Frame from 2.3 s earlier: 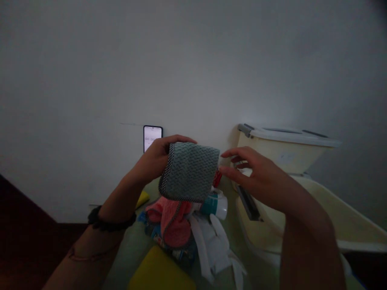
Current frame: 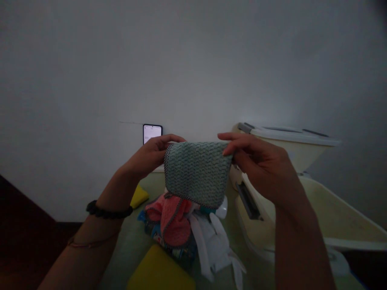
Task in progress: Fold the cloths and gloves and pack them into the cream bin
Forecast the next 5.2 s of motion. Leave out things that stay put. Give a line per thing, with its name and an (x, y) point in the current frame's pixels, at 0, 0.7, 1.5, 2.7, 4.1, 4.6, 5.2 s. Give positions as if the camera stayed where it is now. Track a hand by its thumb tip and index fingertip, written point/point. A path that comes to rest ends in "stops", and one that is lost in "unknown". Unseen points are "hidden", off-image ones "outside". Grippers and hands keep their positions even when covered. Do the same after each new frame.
green textured cloth with checkered trim: (198, 172) (200, 168) (197, 156) (197, 148) (198, 151) (196, 157) (195, 162)
left hand: (183, 157)/(185, 148) (178, 141)/(171, 138) (176, 137)/(174, 146) (185, 141)/(187, 129) (183, 141)/(182, 134) (182, 139)/(181, 135) (184, 144)/(181, 137)
right hand: (235, 152)/(225, 155) (233, 147)/(240, 140) (236, 134)/(228, 148) (216, 145)/(221, 158) (210, 165)/(213, 138) (216, 148)/(220, 153) (223, 143)/(233, 139)

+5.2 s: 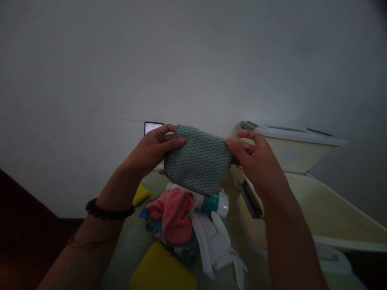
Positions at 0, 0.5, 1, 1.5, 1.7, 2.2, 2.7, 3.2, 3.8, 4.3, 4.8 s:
green textured cloth with checkered trim: (198, 160) (199, 165) (199, 168) (199, 176) (197, 180) (196, 187) (207, 175) (208, 150) (210, 152) (209, 153) (208, 155)
left hand: (186, 141)/(183, 134) (191, 146)/(192, 142) (194, 152)/(190, 148) (200, 160)/(200, 157) (201, 164)/(201, 162) (202, 165)/(201, 166) (198, 166)/(200, 155) (195, 140)/(190, 123) (201, 163)/(205, 140) (199, 161)/(201, 137) (196, 157)/(199, 146)
right hand: (226, 140)/(236, 137) (222, 144)/(221, 143) (213, 156)/(214, 154) (204, 165)/(205, 162) (204, 164)/(202, 164) (206, 165)/(202, 171) (220, 147)/(219, 151) (217, 150)/(214, 143) (222, 150)/(219, 130) (217, 158)/(216, 136) (224, 161)/(223, 141)

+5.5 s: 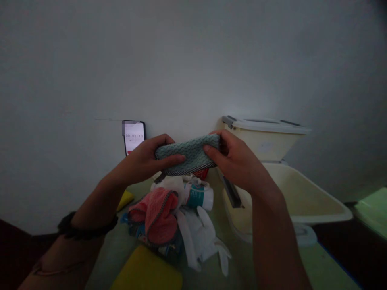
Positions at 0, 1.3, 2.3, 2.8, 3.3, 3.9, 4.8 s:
green textured cloth with checkered trim: (189, 155) (186, 176) (192, 179) (189, 177) (189, 164) (187, 170) (183, 177)
left hand: (185, 160)/(175, 155) (182, 197)/(193, 178) (176, 171)/(177, 160) (174, 166)/(172, 158) (173, 159)/(169, 149) (175, 160)/(173, 155) (177, 152)/(181, 150)
right hand: (206, 148)/(207, 146) (190, 149)/(189, 150) (183, 167)/(189, 157) (186, 160)/(200, 146) (192, 155)/(195, 143) (189, 161)/(197, 149) (186, 157)/(190, 154)

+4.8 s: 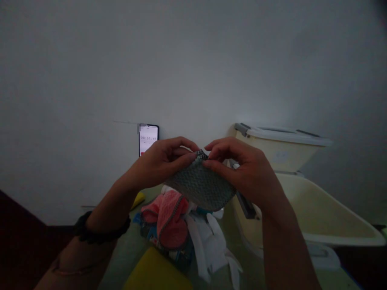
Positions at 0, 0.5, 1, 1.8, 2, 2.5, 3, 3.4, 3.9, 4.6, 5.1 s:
green textured cloth with checkered trim: (202, 183) (202, 181) (204, 185) (194, 191) (194, 177) (185, 165) (180, 167) (179, 165) (179, 168) (181, 168) (183, 169)
left hand: (197, 158)/(199, 156) (198, 159)/(200, 157) (199, 160)/(199, 158) (197, 170)/(197, 163) (187, 153)/(186, 146) (168, 145)/(168, 139) (165, 141)/(162, 134) (163, 138)/(160, 132) (167, 138)/(162, 135) (168, 141)/(166, 136) (172, 142)/(172, 137)
right hand: (205, 164)/(210, 161) (206, 162)/(208, 159) (206, 164)/(208, 163) (203, 165)/(209, 163) (200, 173)/(209, 164) (204, 174)/(221, 172) (200, 191)/(210, 188) (197, 190)/(200, 180) (197, 190)/(204, 191) (202, 183)/(206, 187) (209, 175)/(205, 175)

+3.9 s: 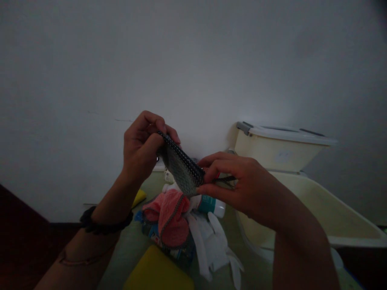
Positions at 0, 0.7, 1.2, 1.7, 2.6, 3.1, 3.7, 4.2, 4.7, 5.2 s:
green textured cloth with checkered trim: (181, 166) (183, 167) (185, 168) (185, 168) (187, 170) (189, 172) (187, 170) (189, 171) (190, 174) (194, 176)
left hand: (169, 136)/(164, 133) (169, 139)/(168, 134) (174, 140)/(174, 135) (174, 141)/(174, 135) (177, 140)/(175, 133) (178, 141)/(177, 133) (180, 139)/(180, 132) (181, 139)/(186, 136) (183, 148)/(182, 141) (179, 152)/(177, 152)
right hand: (199, 189)/(207, 190) (205, 182)/(208, 186) (211, 174)/(207, 174) (207, 175)/(203, 178) (215, 175)/(213, 182) (219, 177)/(213, 183) (212, 165)/(214, 166) (208, 174)/(208, 176) (208, 172)/(209, 176) (213, 171)/(209, 171)

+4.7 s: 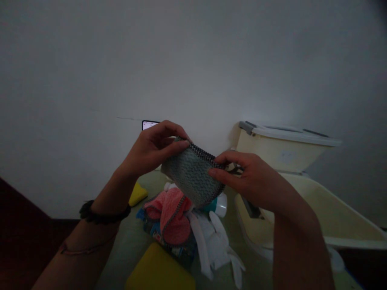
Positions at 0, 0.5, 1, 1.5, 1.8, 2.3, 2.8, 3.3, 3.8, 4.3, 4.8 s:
green textured cloth with checkered trim: (193, 172) (196, 174) (196, 176) (191, 175) (190, 174) (191, 176) (192, 178) (194, 180) (194, 176) (202, 177) (201, 185)
left hand: (186, 146)/(186, 140) (181, 150)/(180, 151) (180, 148)/(179, 148) (182, 146)/(180, 147) (182, 145)/(180, 145) (183, 147)/(180, 144) (185, 148)/(182, 144) (189, 151)/(187, 139) (189, 167)/(193, 146) (193, 157)/(194, 158) (191, 169)/(193, 162)
right hand: (211, 171)/(211, 174) (216, 170)/(212, 170) (221, 163)/(217, 165) (219, 168)/(217, 170) (215, 167)/(217, 167) (219, 173)/(221, 175) (217, 171)/(222, 176) (211, 173)/(220, 172) (212, 180)/(209, 166) (219, 161)/(222, 163) (219, 165)/(217, 163)

